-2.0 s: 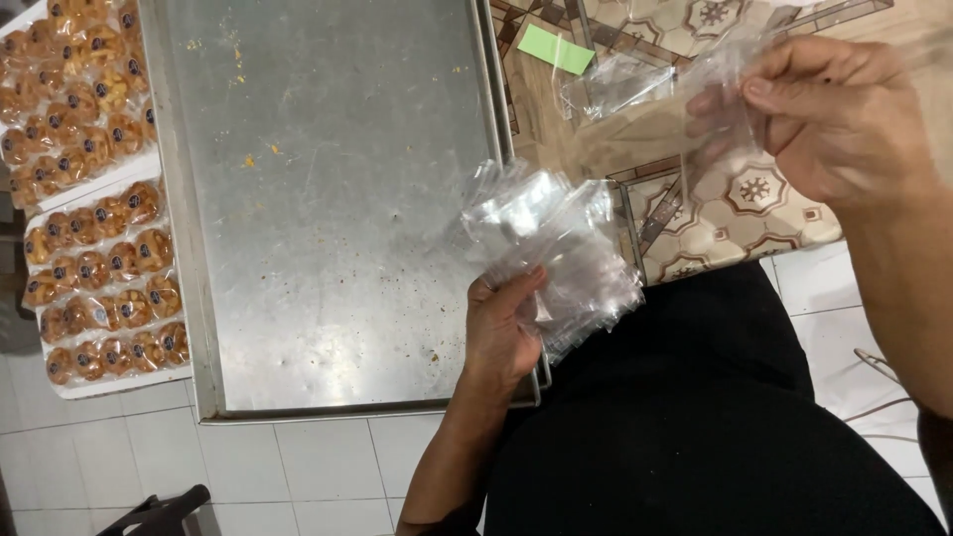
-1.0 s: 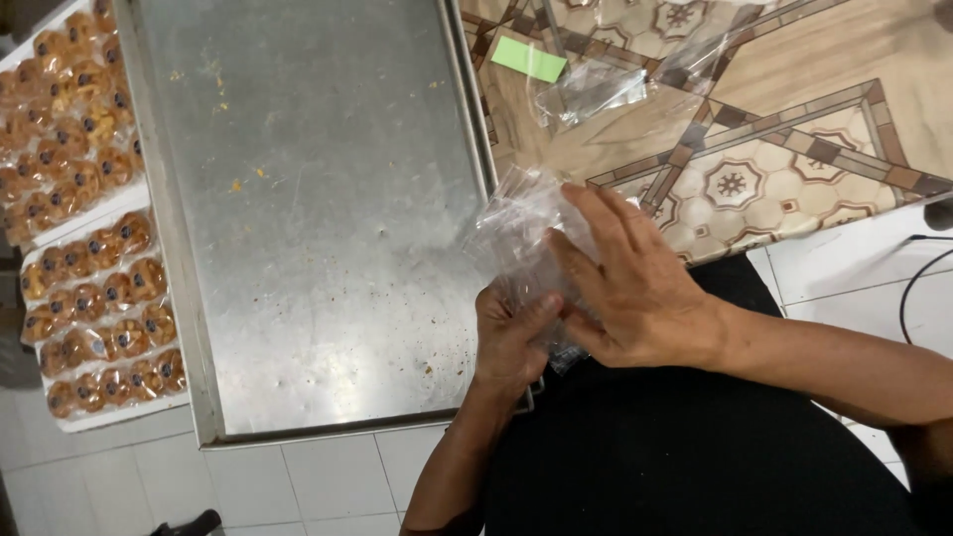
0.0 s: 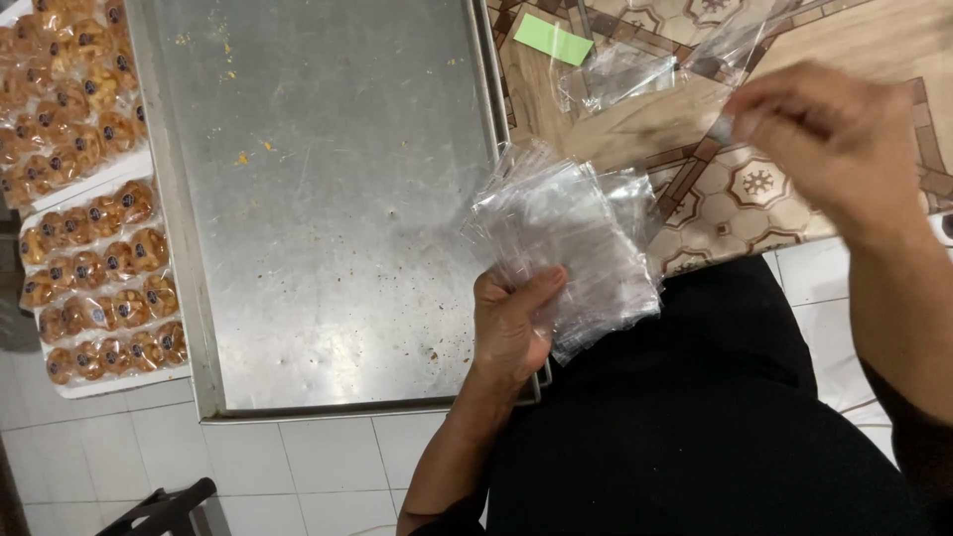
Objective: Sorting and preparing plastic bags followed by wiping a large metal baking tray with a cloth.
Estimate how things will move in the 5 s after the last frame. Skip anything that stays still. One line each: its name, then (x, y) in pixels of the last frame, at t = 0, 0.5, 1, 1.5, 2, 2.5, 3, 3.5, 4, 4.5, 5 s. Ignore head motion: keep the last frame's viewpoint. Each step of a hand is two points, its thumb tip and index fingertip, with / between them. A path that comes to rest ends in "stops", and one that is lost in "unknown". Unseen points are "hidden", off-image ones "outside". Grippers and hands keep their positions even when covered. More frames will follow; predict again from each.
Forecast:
stack of clear plastic bags: (569, 246) (592, 240) (586, 233) (597, 240) (598, 236) (594, 229) (608, 235) (596, 229) (551, 245) (554, 250) (538, 250)
left hand: (564, 273)/(545, 285) (538, 249)/(542, 258) (529, 241)/(538, 248) (543, 252)/(535, 288) (576, 270)/(566, 270) (568, 264)/(531, 316) (563, 264)/(564, 259) (559, 254)/(560, 255) (567, 273)/(559, 272) (571, 279)/(570, 274) (549, 271)/(541, 262)
right hand: (743, 122)/(729, 119) (676, 214)/(675, 197) (702, 195)/(702, 186) (701, 200)/(704, 177) (772, 133)/(764, 136) (723, 178)/(724, 183) (691, 154)/(695, 147) (724, 208)/(725, 196) (603, 337)/(573, 288) (606, 270)/(611, 178) (715, 83)/(735, 50)

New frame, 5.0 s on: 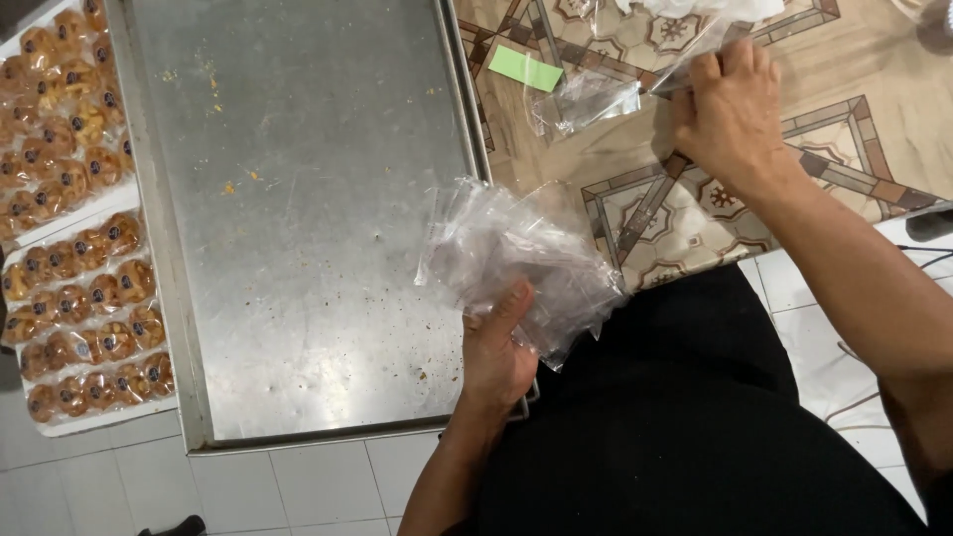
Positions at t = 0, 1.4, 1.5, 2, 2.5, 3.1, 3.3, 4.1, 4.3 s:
stack of clear plastic bags: (518, 268) (526, 254) (522, 252) (519, 273) (512, 273) (525, 269) (535, 254) (506, 270) (500, 272)
small clear plastic bag: (599, 98) (599, 98) (599, 98) (592, 96) (613, 101) (639, 135) (580, 241) hidden hidden
left hand: (530, 288)/(521, 280) (522, 284)/(537, 290) (500, 281)/(538, 285) (510, 292)/(495, 299) (503, 291)/(494, 292) (524, 283)/(511, 292) (534, 274)/(532, 293) (522, 281)/(534, 288) (524, 284)/(527, 279)
right hand: (678, 107)/(694, 76) (538, 357)/(552, 323) (536, 354)/(548, 313) (609, 113)/(588, 57) (621, 102)/(619, 97) (640, 149)/(637, 158) (587, 240)/(594, 251) (557, 263)/(547, 236) (533, 291)/(506, 252)

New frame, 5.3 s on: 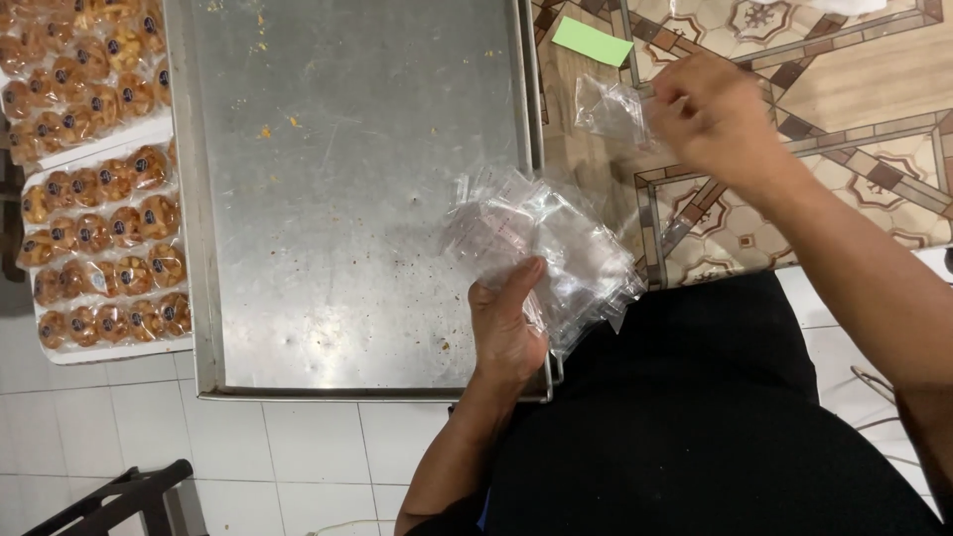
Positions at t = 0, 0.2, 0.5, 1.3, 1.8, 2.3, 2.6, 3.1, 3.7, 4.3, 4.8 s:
stack of clear plastic bags: (542, 253) (542, 252) (542, 253) (566, 233) (572, 231) (583, 240) (570, 236) (589, 248) (594, 257) (580, 243) (574, 227)
small crinkled clear plastic bag: (612, 110) (611, 106) (629, 144) (651, 215) hidden hidden hidden hidden hidden hidden hidden
left hand: (540, 265)/(532, 261) (538, 265)/(532, 265) (541, 264)/(537, 273) (566, 257)/(561, 268) (578, 260)/(567, 297) (582, 261)/(578, 268) (570, 254)/(565, 273) (576, 261)/(558, 284) (577, 266)/(539, 302) (590, 257)/(585, 246) (595, 256)/(560, 320)
right hand: (634, 122)/(649, 120) (628, 124)/(629, 104) (662, 137)/(662, 157) (689, 221)/(677, 207) (644, 246)/(654, 267) (654, 231)/(660, 217) (657, 253)/(636, 221) (689, 217)/(679, 195) (695, 255)/(678, 232) (711, 193)/(739, 221) (643, 248)/(652, 246)

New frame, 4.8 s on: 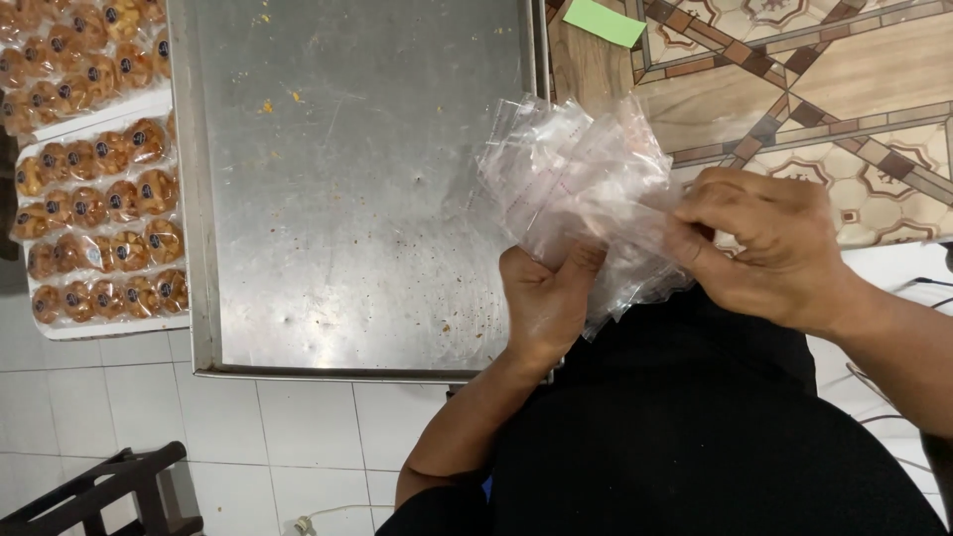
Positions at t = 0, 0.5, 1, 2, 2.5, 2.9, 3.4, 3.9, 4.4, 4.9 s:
stack of clear plastic bags: (584, 205) (585, 198) (592, 195) (614, 183) (621, 189) (632, 185) (625, 185) (623, 193) (623, 250) (630, 218)
left hand: (604, 236)/(567, 300) (611, 237)/(617, 230) (617, 240)/(624, 268) (634, 249)/(626, 236) (650, 270)/(641, 243) (654, 269)/(615, 269) (632, 255)/(618, 235) (628, 254)/(615, 237) (621, 258)/(615, 233) (610, 242)/(606, 234)
right hand: (654, 229)/(663, 226) (670, 235)/(665, 277) (659, 254)/(683, 296) (685, 246)/(689, 256) (652, 234)/(661, 241) (703, 240)/(696, 220) (689, 243)/(674, 250) (639, 233)/(635, 191) (667, 202)/(658, 170) (757, 162)/(746, 157)

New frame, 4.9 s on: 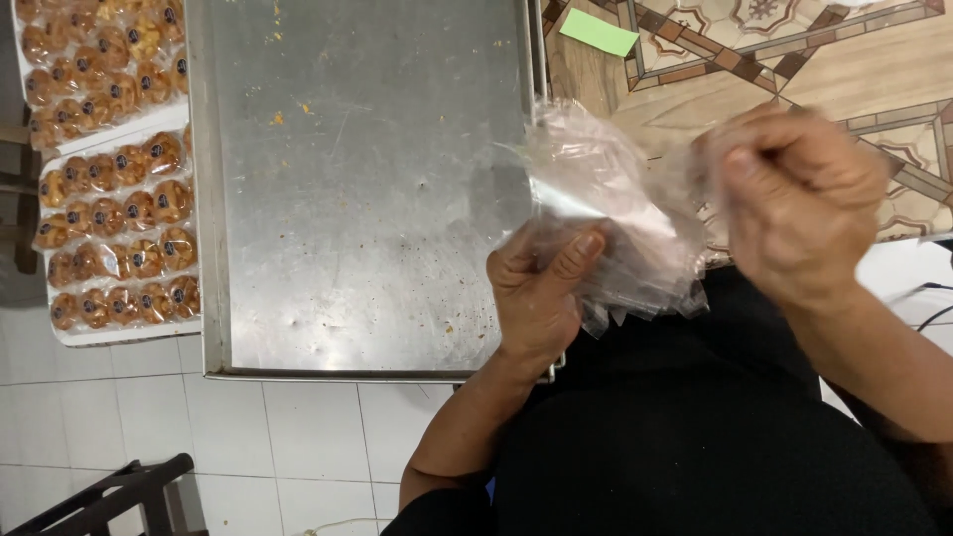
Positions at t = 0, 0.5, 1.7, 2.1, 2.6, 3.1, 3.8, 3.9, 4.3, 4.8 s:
stack of clear plastic bags: (614, 216) (697, 161) (750, 226) (714, 175) (714, 198) (731, 174) (784, 163) (787, 163) (774, 160) (760, 171)
left hand: (596, 240)/(591, 232) (659, 222)/(651, 214) (708, 233)/(702, 233) (685, 189)/(685, 100) (699, 187)/(698, 208) (748, 182)/(700, 223) (787, 199)/(775, 188) (790, 195)/(774, 193) (773, 180)/(728, 210) (768, 164)/(712, 214)
right hand: (731, 161)/(721, 157) (793, 189)/(801, 169) outside (806, 180)/(821, 159) (723, 194)/(711, 193) (739, 208)/(780, 144) (811, 162)/(862, 86) (806, 168)/(858, 71) (808, 236)/(820, 181) (771, 217)/(804, 141)

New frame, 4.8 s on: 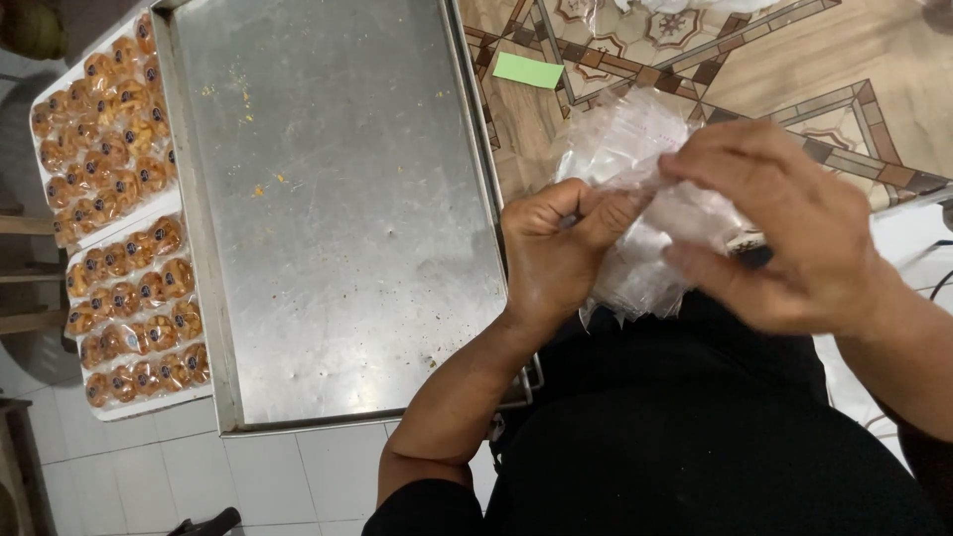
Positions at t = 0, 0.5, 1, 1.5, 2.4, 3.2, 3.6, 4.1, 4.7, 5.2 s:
stack of clear plastic bags: (640, 201) (678, 217) (674, 225) (652, 198) (696, 209) (676, 207) (672, 194) (659, 186) (627, 192) (495, 193)
thin clear plastic bag: hidden hidden hidden hidden hidden (801, 137) (813, 127) (776, 136) (826, 130) outside
left hand: (644, 195)/(608, 244) (650, 217)/(659, 225) (620, 204)/(648, 213) (600, 184)/(591, 251) (651, 225)/(662, 196) (660, 192)/(655, 177) (616, 169)/(658, 178) (586, 178)/(638, 183) (594, 202)/(601, 182) (492, 207)/(442, 155)
right hand: (661, 239)/(669, 171) (713, 142)/(714, 135) (762, 121)/(737, 136) (632, 275)/(669, 180) (848, 129)/(832, 114) (895, 111)/(901, 109) (880, 127)/(894, 93) (821, 135)/(843, 98) (864, 107)/(850, 126) outside

